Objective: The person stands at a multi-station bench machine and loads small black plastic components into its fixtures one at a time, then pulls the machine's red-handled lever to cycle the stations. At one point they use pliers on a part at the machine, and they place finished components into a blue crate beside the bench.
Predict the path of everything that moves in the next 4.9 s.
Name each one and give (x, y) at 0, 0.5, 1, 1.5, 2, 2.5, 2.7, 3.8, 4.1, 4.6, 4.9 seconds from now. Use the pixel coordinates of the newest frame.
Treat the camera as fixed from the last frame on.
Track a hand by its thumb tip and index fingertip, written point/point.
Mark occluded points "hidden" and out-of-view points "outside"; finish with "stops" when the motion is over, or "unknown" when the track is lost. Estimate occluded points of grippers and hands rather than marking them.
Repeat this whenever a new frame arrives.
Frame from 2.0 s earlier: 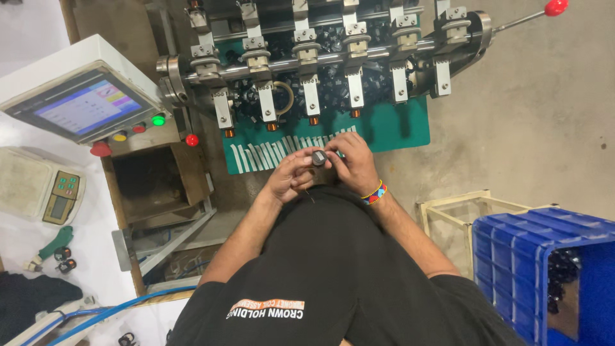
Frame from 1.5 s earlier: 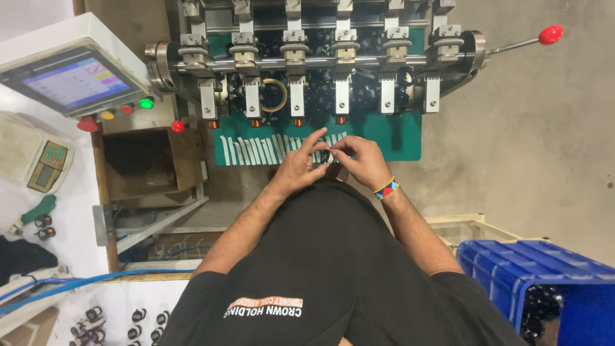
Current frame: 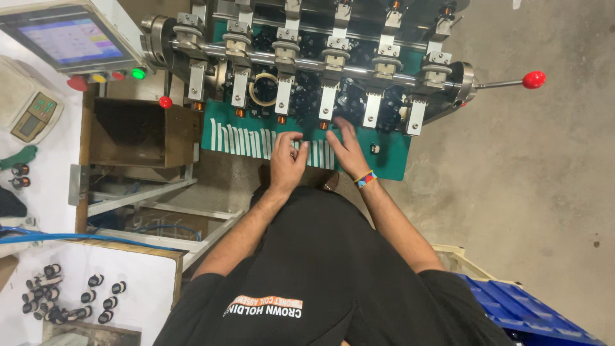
black bobbin with copper coil: (324, 125) (318, 132) (271, 162) (289, 172) (319, 171) (337, 173) (335, 174) (287, 173) (293, 163) (321, 148) (320, 150)
left hand: (307, 142)/(302, 133) (288, 152)/(289, 144) (278, 172)/(292, 152) (252, 6)/outside (242, 6)/(243, 7) (330, 181)/(342, 163) (325, 178)/(334, 164) (290, 180)/(302, 167) (295, 174)/(307, 161) (319, 159)/(322, 142) (317, 161)/(318, 145)
right hand: (330, 133)/(335, 120) (332, 121)/(324, 126) (303, 157)/(298, 179) (309, 166)/(303, 186) (332, 162)/(325, 182) (342, 157)/(338, 179) (338, 158)/(338, 182) (306, 171)/(304, 177) (308, 176)/(307, 181) (316, 170)/(314, 180) (324, 172)/(322, 181)

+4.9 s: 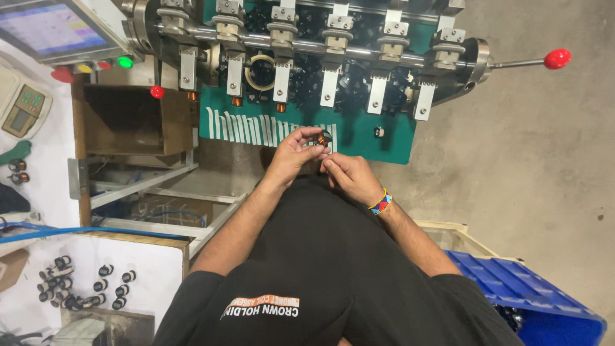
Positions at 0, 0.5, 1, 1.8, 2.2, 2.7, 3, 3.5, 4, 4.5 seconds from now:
black bobbin with copper coil: (323, 138) (322, 142) (292, 123) (298, 142) (320, 138) (316, 136) (298, 151) (294, 151) (354, 148) (369, 137)
white tape strip: (334, 138) (334, 138) (334, 138) (334, 138) (325, 161) (319, 146) (308, 153) (298, 150) hidden hidden
left hand: (320, 147)/(320, 131) (317, 155)/(322, 133) (292, 136)/(294, 113) (299, 152)/(298, 135) (317, 154)/(316, 123) (311, 148)/(312, 129) (291, 154)/(302, 147) (292, 158)/(295, 113) (296, 114)/(287, 106) (263, 109)/(265, 109)
right hand: (327, 161)/(325, 170) (343, 143)/(341, 154) (312, 164)/(312, 175) (332, 124)/(334, 116) (326, 149)/(325, 137) (326, 161)/(326, 160) (311, 150)/(311, 146) (296, 163)/(302, 143) (348, 149)/(355, 140) (326, 155)/(327, 144)

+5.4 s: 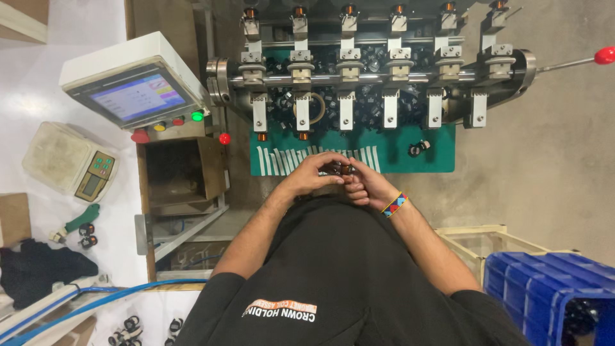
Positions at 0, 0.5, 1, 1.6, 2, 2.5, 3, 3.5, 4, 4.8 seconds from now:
black bobbin with copper coil: (345, 169) (351, 147) (349, 171) (379, 160) (347, 160) (347, 165) (363, 169) (379, 178) (401, 149) (403, 148)
white tape strip: (376, 159) (376, 159) (376, 159) (387, 181) (356, 167) (355, 172) (360, 167) hidden hidden hidden
left hand: (341, 181)/(348, 164) (348, 154)/(347, 143) (354, 177)/(344, 164) (375, 174)/(379, 153) (347, 168)/(343, 151) (338, 171)/(339, 157) (357, 176)/(360, 153) (378, 180)/(374, 163) (297, 116)/(294, 112) (302, 152)/(302, 151)
right hand: (353, 157)/(353, 180) (352, 181)/(347, 191) (370, 146)/(369, 141) (385, 166)/(384, 152) (372, 184)/(369, 186) (366, 179)/(366, 176) (372, 160)/(372, 151) (385, 188)/(388, 175) (386, 162)/(387, 148) (303, 128)/(299, 140)

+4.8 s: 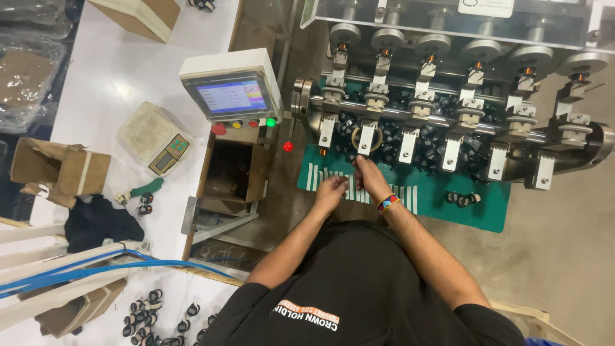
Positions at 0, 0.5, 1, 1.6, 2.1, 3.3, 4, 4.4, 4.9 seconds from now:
black bobbin with copper coil: (358, 163) (394, 196) (429, 179) (409, 201) (426, 199) (423, 205) (447, 232) (454, 202) (457, 204)
white tape strip: (415, 200) (415, 200) (415, 200) (415, 202) (418, 219) (415, 204) (440, 232) hidden hidden
left hand: (354, 177)/(353, 177) (386, 203)/(393, 189) (412, 187)/(407, 174) (397, 211)/(389, 183) (404, 208)/(417, 187) (402, 208)/(411, 192) (425, 234)/(433, 219) (333, 140)/(321, 129) (320, 157)/(321, 158)
right hand: (360, 156)/(353, 166) (399, 184)/(398, 210) (411, 216)/(403, 226) (413, 196)/(412, 193) (419, 204)/(420, 189) (427, 205)/(427, 198) (439, 240)/(437, 224) (447, 207)/(455, 190) (353, 186)/(353, 173)

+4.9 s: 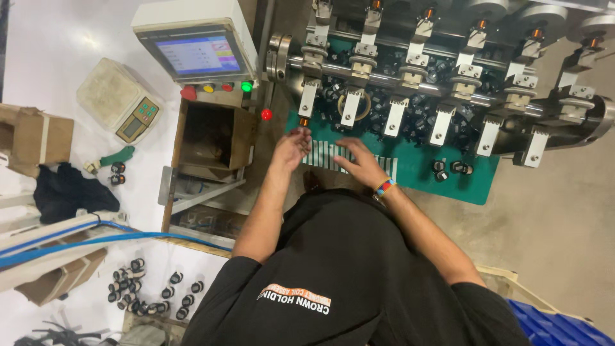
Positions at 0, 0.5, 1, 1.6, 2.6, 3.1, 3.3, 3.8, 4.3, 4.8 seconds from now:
black bobbin with copper coil: (304, 122) (316, 148) (359, 155) (393, 180) (362, 168) (365, 163) (385, 166) (385, 162) (408, 181) (393, 186)
white tape strip: (394, 169) (394, 169) (394, 169) (394, 169) (394, 169) (370, 185) (382, 187) (395, 172) (418, 186) (391, 186)
left hand: (304, 124)/(304, 125) (305, 151)/(306, 140) (353, 164)/(359, 149) (389, 188)/(397, 174) (363, 175)/(361, 161) (361, 175)/(365, 147) (371, 179)/(385, 149) (387, 171)/(391, 152) (398, 184)/(405, 175) (382, 188)/(390, 169)
right hand: (337, 157)/(338, 142) (322, 140)/(316, 158) (375, 165)/(361, 183) (413, 174)/(410, 181) (396, 160)/(398, 151) (372, 179)/(372, 171) (386, 176)/(389, 167) (400, 190)/(395, 192) (432, 186)/(432, 182) (408, 178)/(409, 169)

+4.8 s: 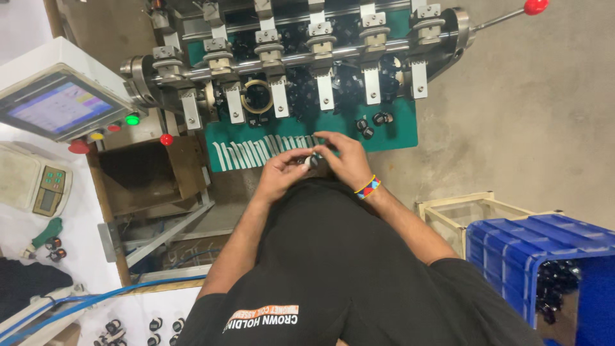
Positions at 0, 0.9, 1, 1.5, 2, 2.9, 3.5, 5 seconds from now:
black bobbin with copper coil: (313, 161) (367, 149) (377, 140) (380, 133) (380, 133) (380, 133) (380, 133) hidden
empty black plastic bobbin: hidden hidden hidden hidden hidden (308, 129) (303, 112) hidden
left hand: (304, 166)/(306, 146) (310, 153)/(305, 140) (315, 143)/(305, 127) (333, 114)/(308, 78) (327, 108)/(307, 85) (305, 93)/(306, 93) (318, 101)/(305, 90) (286, 217)/(277, 225)
right hand: (318, 149)/(317, 140) (359, 149)/(366, 137) (371, 138)/(377, 126) (394, 161)/(395, 147) (394, 212)/(397, 207) (385, 208)/(387, 199) (379, 181)/(375, 173) (352, 144)/(348, 120)

